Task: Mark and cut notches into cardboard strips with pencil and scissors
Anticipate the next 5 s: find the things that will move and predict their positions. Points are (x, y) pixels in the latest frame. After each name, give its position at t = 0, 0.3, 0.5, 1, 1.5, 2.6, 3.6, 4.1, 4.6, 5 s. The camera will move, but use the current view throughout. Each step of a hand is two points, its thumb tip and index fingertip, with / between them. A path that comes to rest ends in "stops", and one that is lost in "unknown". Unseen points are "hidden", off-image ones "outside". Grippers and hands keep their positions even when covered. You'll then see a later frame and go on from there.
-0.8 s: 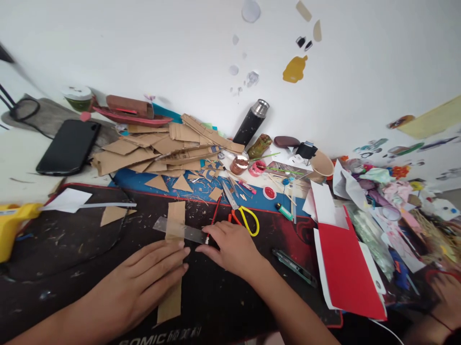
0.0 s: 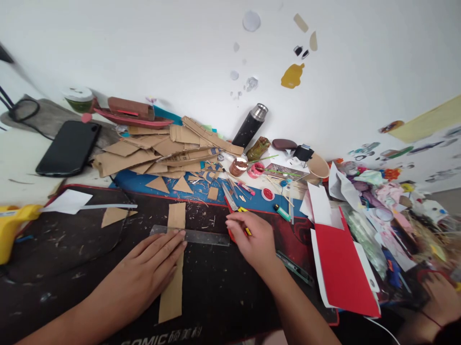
clear plastic ruler: (190, 236) (189, 233) (190, 230) (189, 228) (188, 227) (186, 224) stops
red pencil: (231, 217) (245, 227) (238, 222) (236, 218) (237, 218) (214, 199) (209, 203) (201, 208) (195, 211) (195, 212)
left hand: (169, 264)/(188, 247) (171, 263)/(190, 245) (172, 263)/(188, 242) (173, 262)/(189, 240) (172, 261)/(186, 239) (179, 263)/(186, 238) stops
right hand: (228, 219)/(224, 220) (236, 215)/(230, 224) (225, 221)/(220, 225) (232, 219)/(222, 220) (227, 211)/(222, 222) (213, 187)/(206, 205) (203, 192)/(199, 209) (192, 200)/(188, 216) (187, 204)/(180, 219) (185, 205)/(180, 222)

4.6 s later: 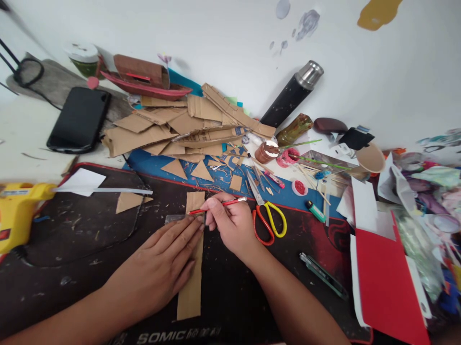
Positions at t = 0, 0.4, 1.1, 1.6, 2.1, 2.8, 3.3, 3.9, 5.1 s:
clear plastic ruler: (204, 219) (204, 220) (205, 220) (206, 221) (206, 220) (209, 223) (214, 236) (215, 231) (218, 199)
red pencil: (218, 206) (217, 206) (237, 206) (232, 208) (224, 208) (232, 207) (246, 203) (244, 204) (234, 179)
left hand: (198, 259)/(208, 229) (198, 260)/(208, 230) (198, 260)/(205, 231) (199, 260)/(205, 232) (192, 255)/(203, 231) (192, 257)/(205, 234) (186, 260)/(209, 248) (193, 255)/(208, 241) (212, 238)/(211, 207)
right hand: (208, 198)/(200, 213) (206, 198)/(199, 216) (228, 196)/(221, 213) (222, 200)/(212, 216) (215, 200)/(207, 220) (225, 196)/(215, 211) (248, 191)/(232, 203) (246, 190)/(231, 203) (233, 162)/(222, 182)

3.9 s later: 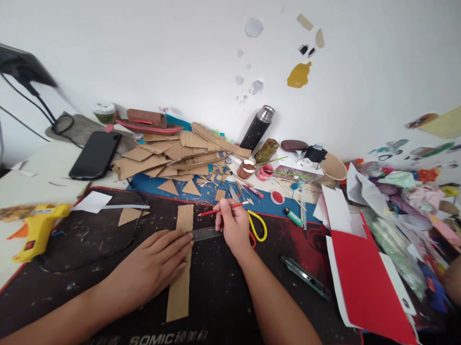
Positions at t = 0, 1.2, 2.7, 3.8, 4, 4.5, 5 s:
clear plastic ruler: (201, 235) (201, 205) (203, 202) (203, 202) (202, 205) (198, 206) (198, 205)
red pencil: (223, 209) (214, 190) (218, 188) (218, 188) (213, 191) (206, 194) (206, 194)
left hand: (182, 259)/(196, 248) (199, 243)/(199, 217) (192, 239)/(194, 216) stops
right hand: (222, 197)/(214, 211) (211, 177)/(206, 194) (216, 178)/(211, 193) (215, 177)/(210, 193) (210, 180)/(204, 196) (202, 184)/(196, 201) (203, 184)/(196, 201)

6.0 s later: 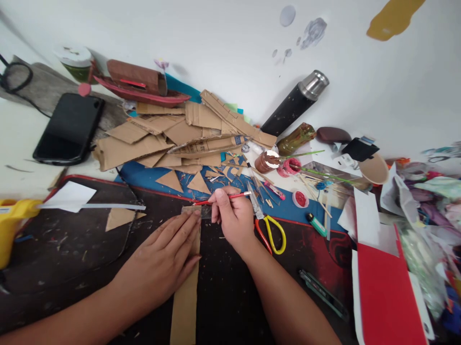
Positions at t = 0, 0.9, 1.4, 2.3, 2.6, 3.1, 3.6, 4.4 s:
long cardboard strip: (187, 277) (187, 277) (187, 278) (187, 284) (188, 274) (186, 264) (186, 278) (201, 258)
clear plastic ruler: (208, 212) (209, 212) (208, 212) (217, 266) (214, 267) (214, 267) (213, 267) (221, 271)
red pencil: (220, 198) (222, 199) (220, 199) (248, 233) (250, 238) (250, 239) (246, 240) (231, 245)
left hand: (199, 251)/(201, 222) (199, 252)/(203, 222) (200, 252)/(202, 222) (189, 285)/(208, 283) outside/(208, 310) (210, 335)/(213, 287) (179, 279)/(199, 260) (187, 260)/(205, 249)
right hand: (218, 188)/(209, 205) (220, 187)/(210, 205) (219, 187)/(209, 205) (253, 220)/(237, 230) (255, 225)/(241, 234) (252, 227)/(239, 235) (246, 235)/(229, 234) (227, 239)/(213, 244)

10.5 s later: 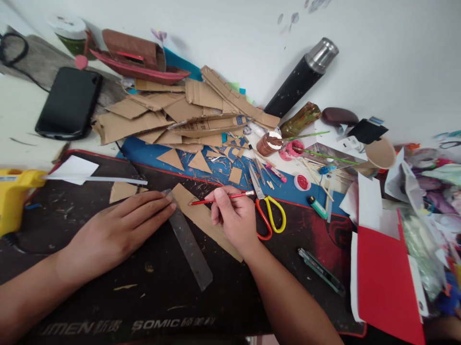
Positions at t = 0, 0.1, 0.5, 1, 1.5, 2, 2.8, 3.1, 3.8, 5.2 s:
red pencil: (222, 198) (222, 198) (222, 199) (221, 198) (221, 198) (223, 197) (210, 200) stops
right hand: (216, 187)/(206, 202) (216, 187)/(206, 202) (216, 187)/(206, 202) (216, 188)/(206, 202) (215, 188)/(205, 202) (218, 187)/(207, 201) (201, 193)/(191, 201) (195, 196)/(186, 203) (198, 194)/(187, 203) (199, 194)/(189, 203)

